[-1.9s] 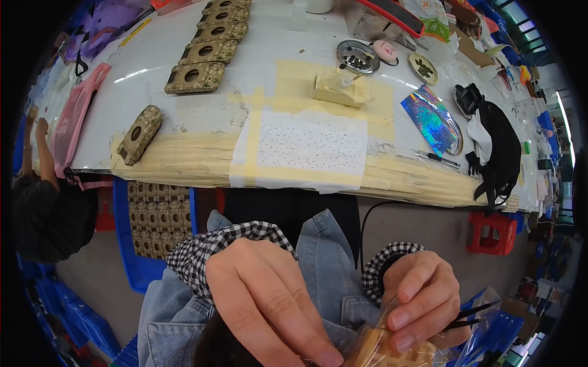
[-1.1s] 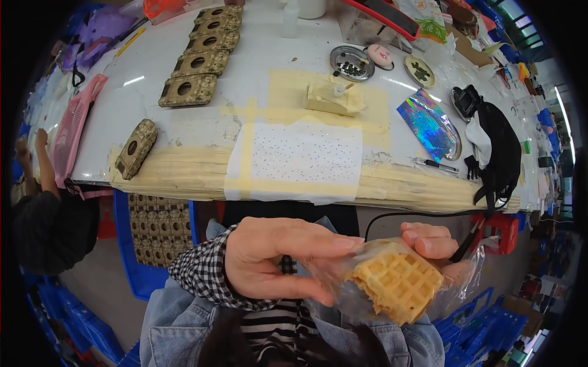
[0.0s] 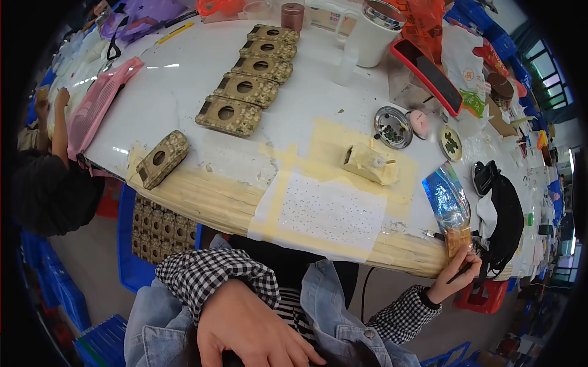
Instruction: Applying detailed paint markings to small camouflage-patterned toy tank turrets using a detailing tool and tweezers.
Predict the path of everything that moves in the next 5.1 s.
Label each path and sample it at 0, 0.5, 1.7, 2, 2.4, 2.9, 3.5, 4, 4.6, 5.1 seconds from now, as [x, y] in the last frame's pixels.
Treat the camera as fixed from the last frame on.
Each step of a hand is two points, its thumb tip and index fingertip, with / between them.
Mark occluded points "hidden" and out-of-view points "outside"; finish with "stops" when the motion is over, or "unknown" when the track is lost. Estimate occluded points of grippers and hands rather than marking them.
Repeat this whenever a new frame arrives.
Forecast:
black tweezers: [462, 270] [467, 277] [465, 281] [464, 282] [464, 298] [350, 289] [370, 291] [403, 283] [419, 206] [415, 197]
camouflage toy tank hull: [229, 116] [229, 116] [232, 116] [236, 114] [231, 139] [297, 256] [289, 276] [251, 222] [259, 178] [262, 173]
left hand: outside [175, 188]/[158, 152] [218, 137]/[220, 115] [227, 131]/[226, 113] [216, 165]/[213, 145] [263, 268]/[250, 248] [273, 325]/[291, 229] [206, 230]/[260, 174] [217, 164]/[269, 151] [221, 159]/[269, 151]
right hand: [467, 249]/[464, 260] [480, 263]/[476, 260] [480, 267]/[476, 264] [480, 266]/[475, 266] [485, 284]/[481, 280] [296, 281]/[336, 281] [314, 316]/[349, 303] [364, 299]/[394, 266] [408, 174]/[415, 165] [402, 166]/[408, 157]

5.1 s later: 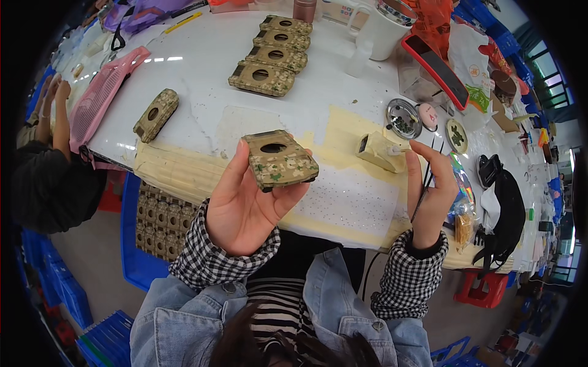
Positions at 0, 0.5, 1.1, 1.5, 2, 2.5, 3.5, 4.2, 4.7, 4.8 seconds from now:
black tweezers: [425, 183] [424, 182] [463, 238] [405, 226] [397, 229] [394, 230] [425, 186] [392, 223] [386, 202] [385, 202]
camouflage toy tank hull: [279, 159] [292, 159] [312, 174] [319, 187] [319, 190] [318, 191] hidden [258, 168] [260, 172] [259, 173]
thin detailing stick: [404, 150] [403, 148] [384, 174] [362, 203] [349, 205] [345, 205] [400, 153] stops
left hand: [238, 145]/[287, 137] [246, 145]/[298, 140] [273, 155]/[317, 149] [283, 166]/[327, 161] [285, 171]/[328, 166] [283, 171]/[326, 166] unknown
right hand: [412, 154]/[418, 145] [410, 153]/[414, 148] [463, 204]/[461, 189] [386, 201]/[381, 190] [377, 202]/[373, 191] [374, 203]/[369, 192] [409, 155]/[426, 143] [362, 222]/[368, 207] [359, 200]/[362, 197] [359, 200]/[361, 197]

